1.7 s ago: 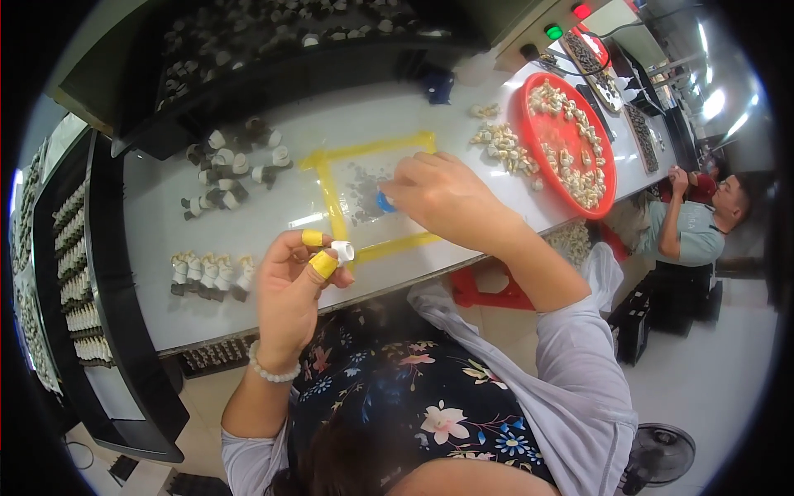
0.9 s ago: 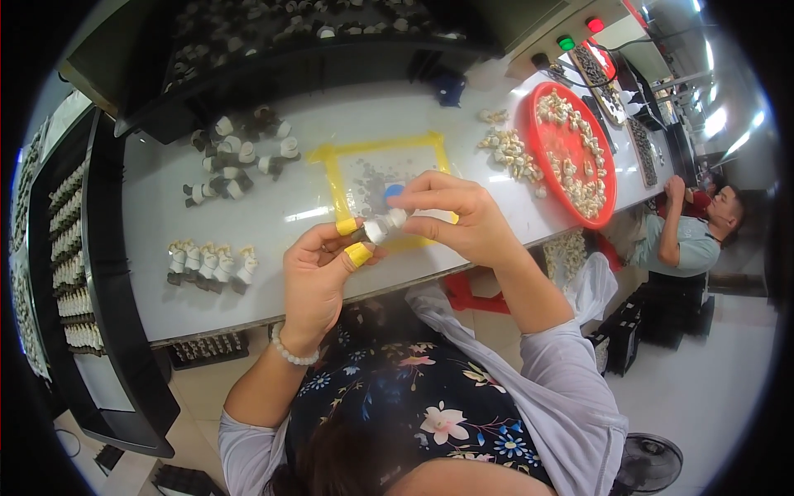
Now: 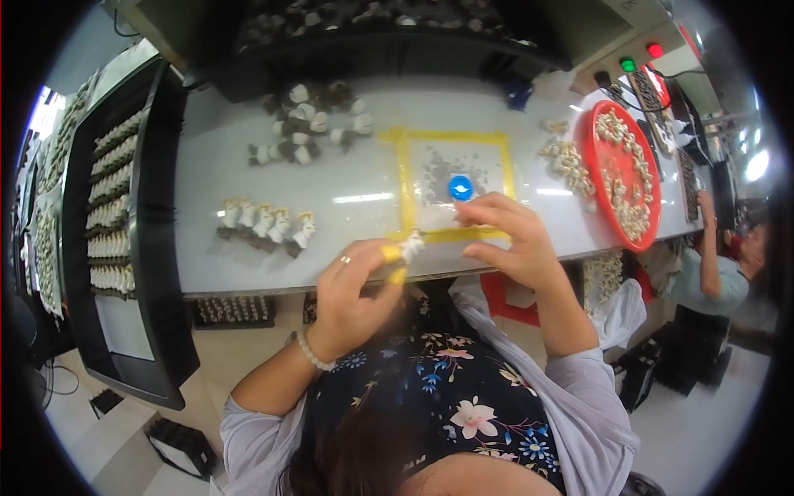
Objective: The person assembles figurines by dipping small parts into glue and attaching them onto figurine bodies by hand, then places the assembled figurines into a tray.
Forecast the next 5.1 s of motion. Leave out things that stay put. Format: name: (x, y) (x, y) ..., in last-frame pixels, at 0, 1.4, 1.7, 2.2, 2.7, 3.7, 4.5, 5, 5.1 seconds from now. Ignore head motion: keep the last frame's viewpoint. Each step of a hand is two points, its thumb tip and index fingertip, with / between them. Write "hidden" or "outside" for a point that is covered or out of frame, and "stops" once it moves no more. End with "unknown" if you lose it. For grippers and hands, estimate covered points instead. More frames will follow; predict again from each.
white and dark figurine body: (406, 252) (326, 243) (326, 243) (326, 243) (326, 243) (326, 243) (287, 237) (288, 234) (294, 234)
cream and gold figurine top: (416, 239) (325, 232) (325, 232) (325, 232) (325, 232) (325, 232) (291, 222) stops
white figurine with dark base: (301, 233) (313, 251) (363, 266) (382, 263) (370, 266) (324, 249) (305, 236) stops
left hand: (395, 273)/(391, 254) (303, 266)/(298, 270) (342, 283)/(340, 282) (363, 290)/(366, 270) (355, 291)/(351, 270) (331, 263)/(308, 253) (307, 256)/(252, 227) (309, 254)/(263, 221) (312, 254)/(267, 220)
right hand: (466, 253)/(456, 212) (467, 236)/(464, 206) (378, 284)/(361, 241) (389, 280)/(381, 245) (376, 278)/(368, 249) (459, 244)/(449, 218) (474, 244)/(465, 219) stops

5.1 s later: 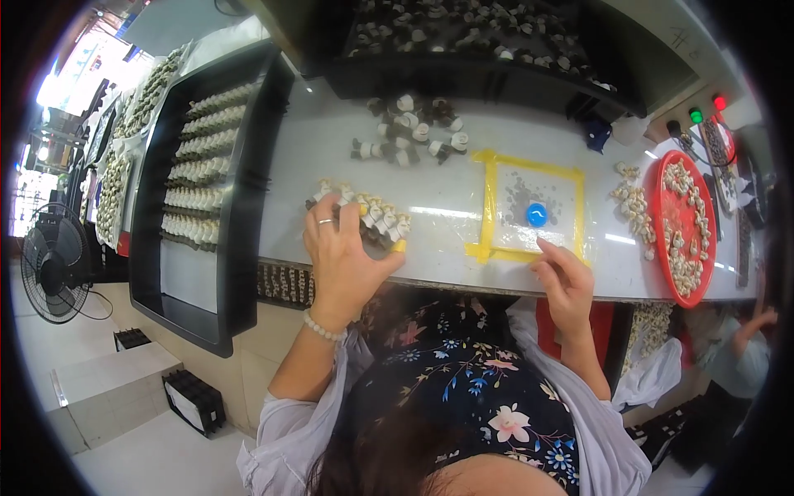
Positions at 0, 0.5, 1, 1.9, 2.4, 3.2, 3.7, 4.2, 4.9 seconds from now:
bunch of white figurines: (366, 211) (378, 215) (382, 214) (396, 212) (191, 264) (239, 261) (239, 263) (233, 263) (202, 268)
left hand: (394, 248)/(360, 208) (398, 246)/(372, 202) (395, 247)/(372, 198) (402, 238)/(377, 193) (201, 274)/(177, 260) (247, 278)/(219, 268) (239, 288)/(216, 272) (236, 285)/(211, 269) (305, 249)/(288, 224)

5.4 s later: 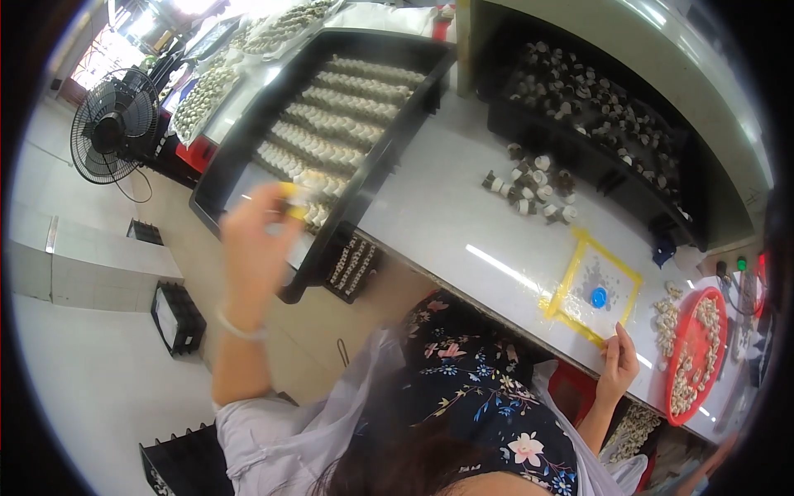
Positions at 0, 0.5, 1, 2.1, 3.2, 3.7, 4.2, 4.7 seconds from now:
white figurine with dark base: (298, 198) (279, 201) (274, 203) (279, 200) hidden hidden hidden hidden
bunch of white and dark figurine bodies: (531, 186) (531, 186) (531, 186) (531, 186) (531, 186) (525, 190) (521, 216) (500, 219)
handful of cream figurine tops: hidden hidden hidden hidden hidden (695, 362) (674, 356) (668, 326)
left hand: (306, 214)/(299, 196) (275, 214)/(271, 201) (265, 212)/(261, 202) (272, 211)/(271, 196) (495, 214)/(496, 172) (512, 210)/(520, 184) (477, 238)/(497, 216) (464, 240)/(476, 206)
right hand: (613, 342)/(616, 327) (612, 341)/(616, 324) (609, 340)/(613, 323) (612, 339)/(616, 322) (613, 348)/(620, 333) (691, 360)/(700, 351) (664, 357)/(668, 348) (641, 342)/(650, 330)

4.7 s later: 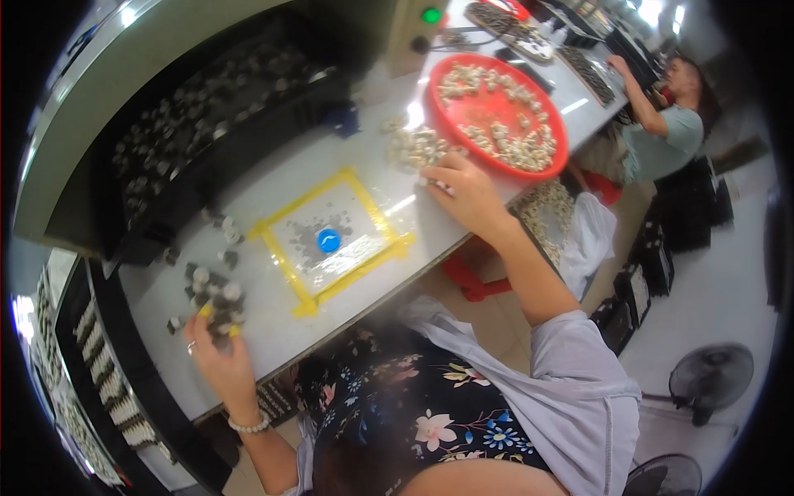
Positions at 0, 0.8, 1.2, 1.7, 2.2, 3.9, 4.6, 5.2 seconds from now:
bunch of white and dark figurine bodies: (215, 304) (210, 282) stops
white and dark figurine body: hidden (253, 308) (256, 319) (302, 291) (313, 286) (194, 360) stops
cream and gold figurine top: hidden (360, 224) (345, 233) (342, 234) (341, 262) (195, 344) stops
white and dark figurine body: hidden (251, 293) (251, 293) (251, 293) (251, 293) (255, 295) (297, 300) (316, 280)
cream and gold figurine top: hidden hidden hidden hidden hidden (368, 218) (336, 236) (334, 245)
left hand: (230, 335)/(204, 311) (267, 331)/(253, 313) (271, 330)/(254, 307) (314, 305)/(299, 282) (321, 300)/(310, 282) (267, 320)/(262, 296) (297, 307)/(294, 289) (317, 292)/(312, 272)
right hand: (437, 188)/(431, 172) (367, 239)/(353, 220) (354, 240)/(340, 228) (350, 241)/(337, 229) (350, 270)/(333, 254) (383, 221)/(370, 206) (351, 238)/(340, 228) (349, 252)/(332, 237)

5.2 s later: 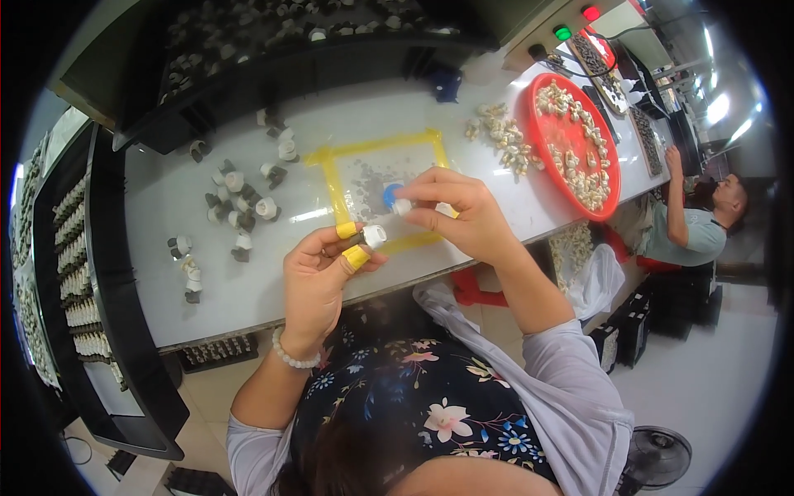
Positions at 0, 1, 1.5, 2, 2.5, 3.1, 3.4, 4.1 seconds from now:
white and dark figurine body: (370, 237) (288, 288) (200, 288) stops
cream and gold figurine top: (403, 206) (294, 270) (200, 270) stops
white and dark figurine body: (242, 247) (242, 247) (242, 247) (268, 246) (342, 251) (368, 236) (367, 236) (372, 258)
cream and gold figurine top: hidden hidden hidden (441, 171) (402, 194) (405, 199) (389, 223) (390, 246)
left hand: (360, 249)/(359, 226) (286, 307)/(278, 293) (215, 300)/(190, 288) (273, 261)/(263, 240) (337, 251)/(333, 224) (358, 248)/(356, 224) (357, 248)/(356, 225) (351, 274)/(347, 254)
right hand: (409, 219)/(398, 196) (478, 140)/(479, 129) (469, 153)/(465, 139) (452, 179)/(447, 162) (420, 203)/(406, 191) (419, 211)/(405, 191) (408, 235)/(391, 210) (421, 225)/(407, 207)

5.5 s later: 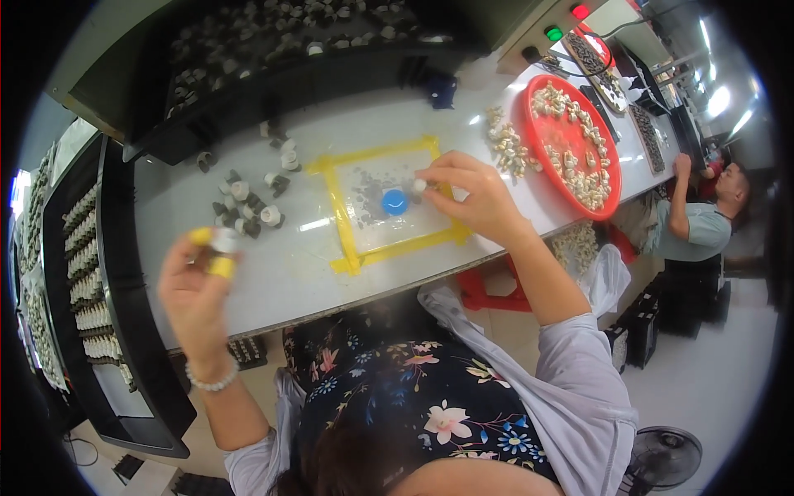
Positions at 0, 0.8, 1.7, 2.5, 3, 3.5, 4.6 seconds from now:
white and dark figurine body: (202, 293) (202, 293) (202, 293) (202, 293) (202, 293) (217, 277) hidden
cream and gold figurine top: (205, 274) (205, 274) (205, 274) (205, 274) (205, 274) (218, 262) (213, 261)
white and dark figurine body: hidden (216, 286) (216, 286) (216, 286) (216, 286) (227, 275) (228, 272)
white and dark figurine body: (222, 243) (357, 242) (362, 251) (269, 294) (269, 294) (259, 282) (247, 280)
cream and gold figurine top: (422, 185) (401, 199) (377, 241) (267, 273) (267, 273) (261, 263) (249, 259)
left hand: (222, 262)/(208, 227) (351, 259)/(344, 231) (355, 265)/(354, 245) (208, 311)/(190, 289) (230, 304)/(207, 284) (268, 288)/(247, 282) (260, 281)/(235, 275)
right hand: (433, 187)/(426, 171) (410, 210)/(400, 195) (387, 251)/(367, 233) (454, 217)/(447, 193) stops

